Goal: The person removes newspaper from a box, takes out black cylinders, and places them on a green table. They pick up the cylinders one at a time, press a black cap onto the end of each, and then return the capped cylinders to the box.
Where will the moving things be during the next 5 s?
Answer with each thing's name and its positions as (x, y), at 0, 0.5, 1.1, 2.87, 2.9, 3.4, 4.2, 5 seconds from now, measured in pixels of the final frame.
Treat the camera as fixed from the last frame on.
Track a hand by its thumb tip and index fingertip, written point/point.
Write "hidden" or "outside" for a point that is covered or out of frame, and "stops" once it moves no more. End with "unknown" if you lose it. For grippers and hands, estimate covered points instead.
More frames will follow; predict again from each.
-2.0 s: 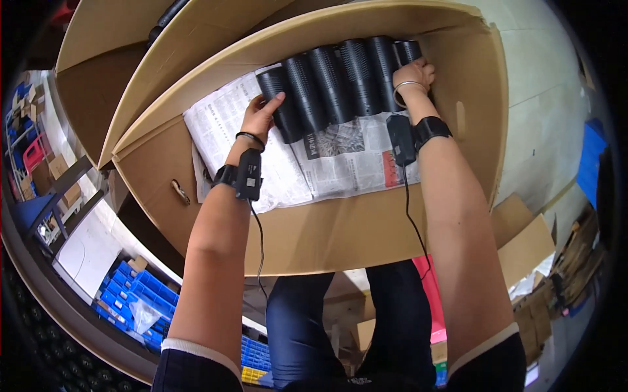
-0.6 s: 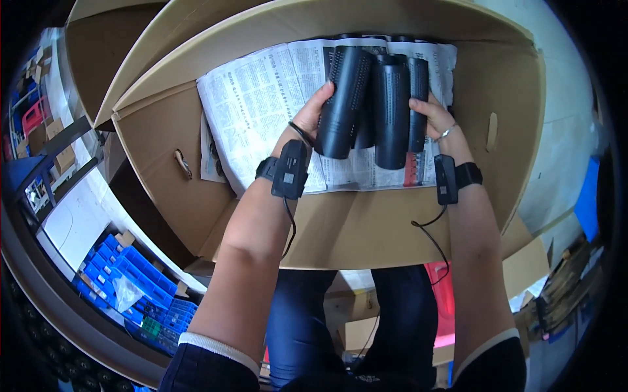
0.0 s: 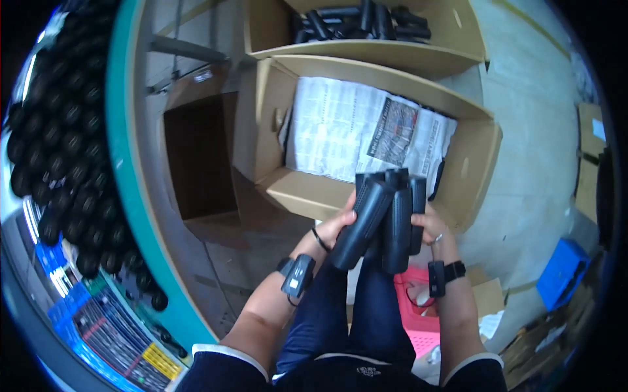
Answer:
bunch of black cylinders: (383, 218) (271, 390) (200, 372) (179, 362) stops
left hand: (354, 212)/(365, 193) (239, 382)/(266, 370) (198, 377)/(201, 366) (215, 385)/(200, 375) (215, 385)/(201, 375) (209, 386)/(200, 379) (211, 387)/(202, 382) (209, 374)/(204, 367)
right hand: (410, 219)/(402, 198) (288, 390)/(278, 342) (184, 370)/(182, 347) (194, 380)/(195, 377) (197, 383)/(198, 379) (199, 383)/(200, 380) (202, 387)/(204, 384) (194, 386)/(193, 379)

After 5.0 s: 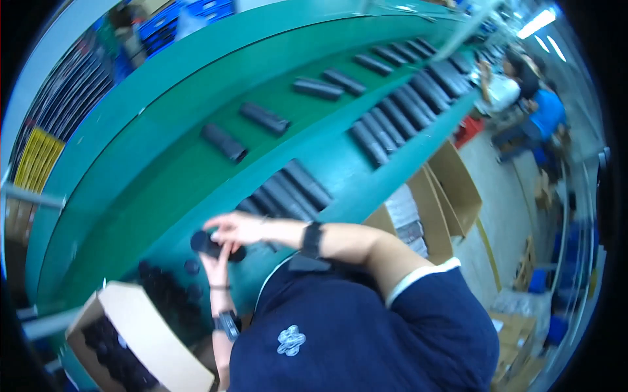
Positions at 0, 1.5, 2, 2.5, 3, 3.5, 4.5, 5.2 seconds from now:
black cylinder: (216, 245) (227, 144) stops
black cylinder: hidden (254, 242) (234, 237) (241, 228) (240, 234) (250, 247) (187, 204) (179, 180)
left hand: (230, 244)/(213, 232) (269, 254)/(242, 225) (224, 234)/(225, 222) (253, 235)/(230, 219) (240, 237)/(231, 225) (263, 257)/(238, 239) (196, 200)/(176, 200) (257, 239)/(237, 209)
right hand: (215, 237)/(206, 228) (254, 231)/(250, 227) (238, 224)/(231, 222) (244, 219)/(235, 218) (240, 233)/(232, 224) (259, 262)/(234, 237) (267, 198)/(260, 192) (264, 235)/(247, 206)

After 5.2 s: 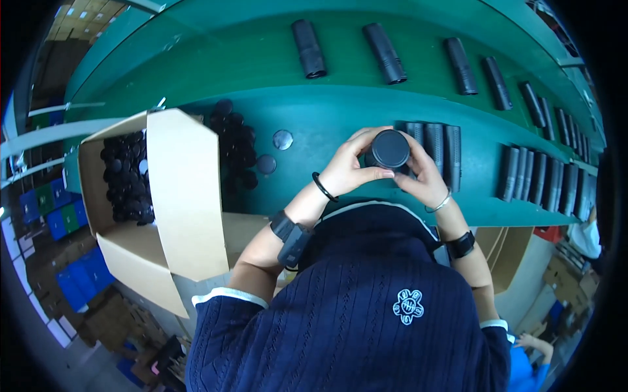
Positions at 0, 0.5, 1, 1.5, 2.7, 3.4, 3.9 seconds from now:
black cylinder: (389, 151) (356, 170) (327, 158) (330, 165) (236, 59) (379, 51) (379, 51)
black cylinder: (414, 142) (414, 142) (414, 142) (414, 142) (414, 142) (406, 161) (422, 211)
left hand: (393, 178)/(391, 130) (362, 186)/(357, 146) (326, 154)/(331, 141) (342, 168)/(338, 145) (247, 45)/(229, 47) (396, 135)/(382, 114) (402, 213)/(411, 181)
right hand: (395, 175)/(397, 133) (377, 165)/(369, 152) (353, 151)/(344, 143) (351, 157)/(342, 144) (438, 212)/(436, 200) (436, 216)/(433, 204) (423, 198)/(416, 184)

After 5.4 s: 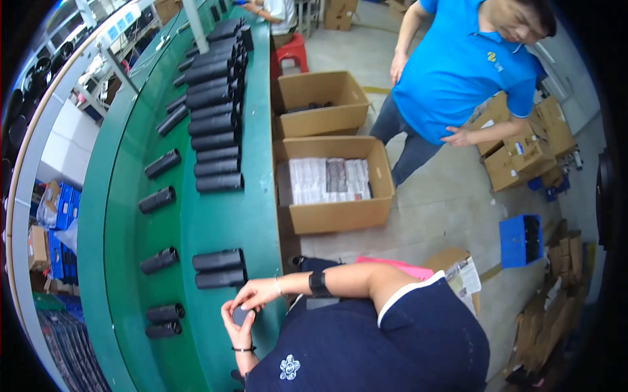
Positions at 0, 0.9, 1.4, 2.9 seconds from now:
black cylinder: (243, 314) (233, 327) (235, 328) (408, 241)
left hand: (253, 312)/(233, 302) (253, 316)/(232, 306) (258, 318)/(235, 311) (409, 215)/(408, 212)
right hand: (244, 309)/(234, 311) (238, 303)/(237, 301) (241, 308)/(238, 308) (379, 330)/(380, 328)

